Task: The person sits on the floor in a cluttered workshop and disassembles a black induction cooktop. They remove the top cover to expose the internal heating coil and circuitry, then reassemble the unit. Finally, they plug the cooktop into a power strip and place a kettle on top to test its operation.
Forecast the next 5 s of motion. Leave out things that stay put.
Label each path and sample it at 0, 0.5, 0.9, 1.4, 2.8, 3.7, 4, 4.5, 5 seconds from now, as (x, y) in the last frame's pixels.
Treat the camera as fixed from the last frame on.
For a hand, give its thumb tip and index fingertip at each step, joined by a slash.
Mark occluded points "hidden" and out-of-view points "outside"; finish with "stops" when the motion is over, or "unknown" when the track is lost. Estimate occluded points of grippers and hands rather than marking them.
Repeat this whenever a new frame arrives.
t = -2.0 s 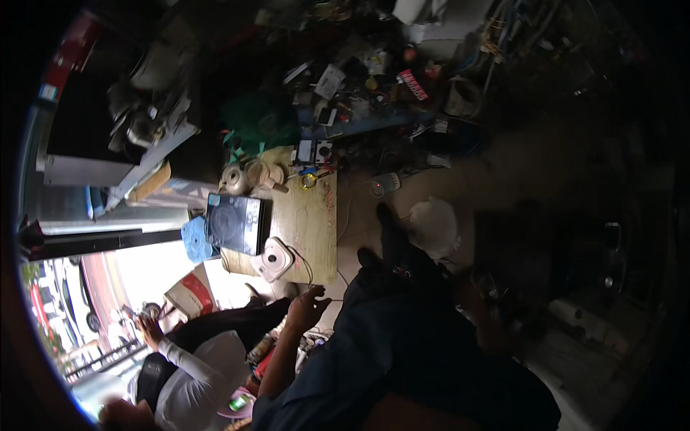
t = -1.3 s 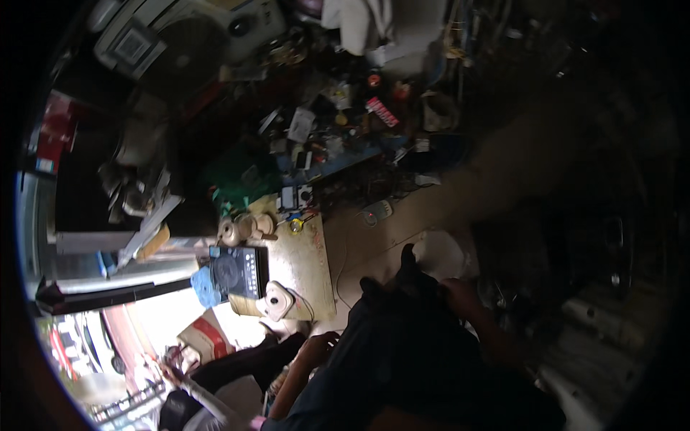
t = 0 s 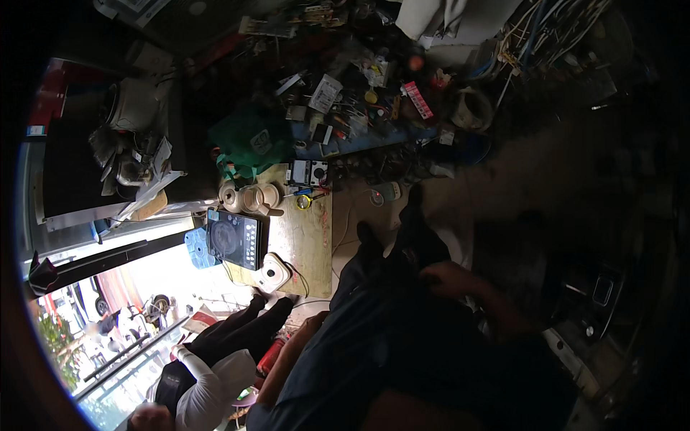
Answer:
left hand: (334, 331)/(336, 318) (393, 319)/(389, 305) (393, 303)/(394, 286) (359, 289)/(365, 279) (379, 236)/(376, 232) (391, 218)/(392, 218) (390, 216)/(394, 210) stops
right hand: (429, 291)/(420, 278) (467, 236)/(453, 233) (480, 226)/(466, 223) (436, 214)/(421, 207) (422, 194)/(408, 190) (422, 198)/(409, 195) (421, 195)/(409, 193) (417, 199)/(406, 196) (423, 203)/(412, 199)

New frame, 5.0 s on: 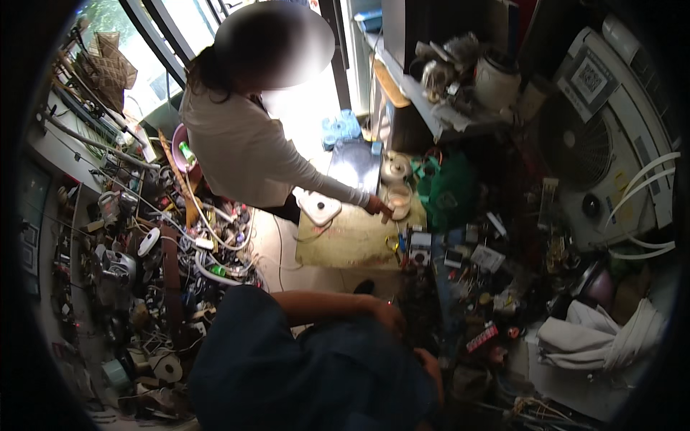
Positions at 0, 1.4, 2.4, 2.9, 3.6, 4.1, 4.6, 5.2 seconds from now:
cream plastic stool with white covering: hidden hidden hidden hidden hidden (324, 327) (324, 327) (338, 322)
left hand: (398, 339)/(400, 336) (365, 223)/(344, 214) (314, 299)/(313, 302) (338, 277)/(334, 280) (296, 366)/(292, 366) (274, 309)/(276, 309) (231, 332)/(231, 335) (319, 341)/(318, 335)
right hand: (409, 360)/(410, 350) (414, 346)/(413, 340) (407, 383)/(407, 385) (407, 377)/(408, 378) (438, 386)/(436, 388) (393, 372)/(393, 373) (372, 352)/(371, 354) (372, 375)/(371, 378)

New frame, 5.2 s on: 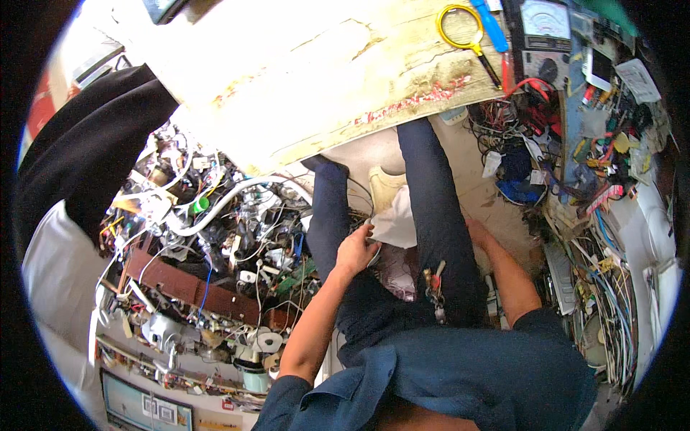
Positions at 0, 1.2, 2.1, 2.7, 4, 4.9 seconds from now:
cream plastic stool with white covering: (392, 210) (398, 186) (406, 189) (391, 192) (407, 182) (397, 183)
left hand: (377, 245)/(369, 228) (405, 198)/(401, 176) (396, 183)/(394, 169) (390, 198)/(389, 179) (403, 192)/(401, 169) (370, 174)/(365, 155)
right hand: (457, 226)/(456, 228) (451, 174)/(451, 171) (489, 249)/(497, 244) (429, 313)/(430, 314) (490, 125)/(488, 121) outside

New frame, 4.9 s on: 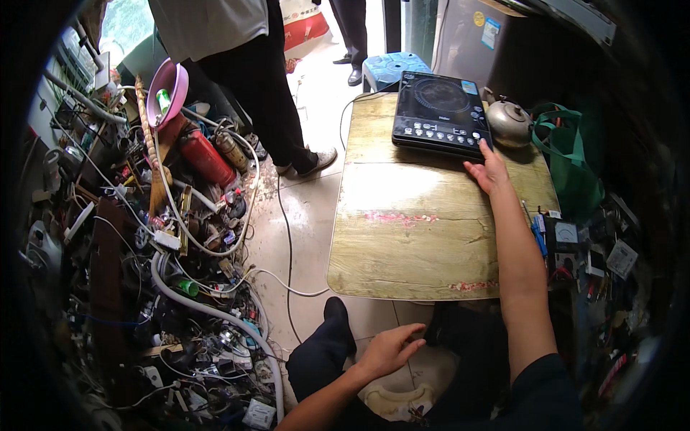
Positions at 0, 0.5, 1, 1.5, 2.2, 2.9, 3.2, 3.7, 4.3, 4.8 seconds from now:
black cooktop top cover: (441, 110) (441, 110) (431, 171) (415, 215) (412, 215) (413, 216) (413, 215) (418, 218) (415, 214) (421, 214)
black cooktop base: (441, 117) (441, 117) (429, 179) (409, 220) (406, 220) (405, 221) (405, 220) (409, 223) (409, 217) (420, 214)
analog multimeter: (564, 248) (564, 248) (564, 248) (564, 248) (564, 248) (562, 249) (559, 250) (550, 245) (568, 259) (568, 259)
left hand: (421, 343)/(421, 326) (417, 342)/(415, 325) (385, 307)/(384, 295) (343, 244)/(336, 231) (348, 243)/(348, 235) (351, 243)/(349, 234) (350, 243)/(348, 234) (355, 245)/(354, 236) (354, 239)/(353, 227) (368, 246)/(354, 227)
right hand: (483, 139)/(478, 143) (478, 142)/(478, 145) (474, 220)/(473, 220) (465, 271)/(462, 265) (510, 227)/(520, 217) (552, 250)/(577, 224) (557, 238)/(561, 228) (547, 225)/(540, 218) (469, 232)/(474, 225) (478, 240)/(481, 215)

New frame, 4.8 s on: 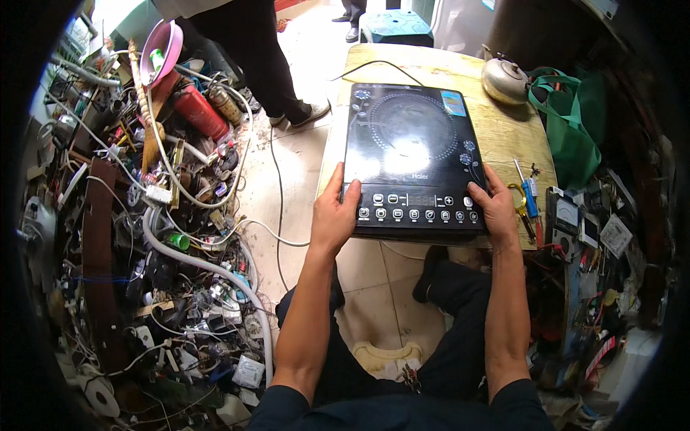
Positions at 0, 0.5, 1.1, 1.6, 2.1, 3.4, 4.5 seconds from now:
black cooktop top cover: (413, 156) (443, 139) (496, 108) (512, 112) (513, 143) (497, 160) (484, 168)
black cooktop base: (413, 163) (387, 163) (387, 163) (387, 163) (387, 163) (360, 167) (378, 174)
left hand: (358, 183)/(344, 167) (447, 176)/(413, 108) (550, 155)/(541, 82) (590, 250)/(620, 214) (502, 326)/(523, 293) (292, 187)/(304, 193) (309, 191)/(313, 201)
right hand: (471, 185)/(474, 163) (490, 181)/(481, 163) (505, 189)/(500, 164) (498, 198)/(516, 178) (499, 195)/(515, 172) (483, 211)/(494, 198) (517, 213)/(517, 205)

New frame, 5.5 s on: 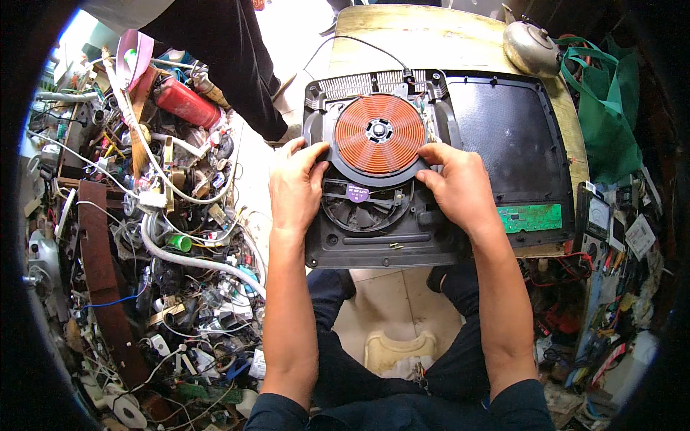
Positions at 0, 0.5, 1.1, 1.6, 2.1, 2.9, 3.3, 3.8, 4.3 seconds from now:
round copper heating coil: (378, 131) (376, 119) (367, 111) (353, 101) (343, 100) stops
left hand: (320, 164)/(320, 144) (318, 155)/(319, 139) (322, 150)/(317, 145) (315, 148)/(313, 145) (317, 154)/(312, 151) stops
right hand: (422, 171)/(423, 153) (432, 148)/(428, 138) (453, 121)/(445, 94) (388, 272)/(399, 258) (373, 315)/(372, 295) (391, 338)/(399, 299) (382, 314)/(355, 295) (378, 303)/(363, 283) (364, 309)/(358, 288)

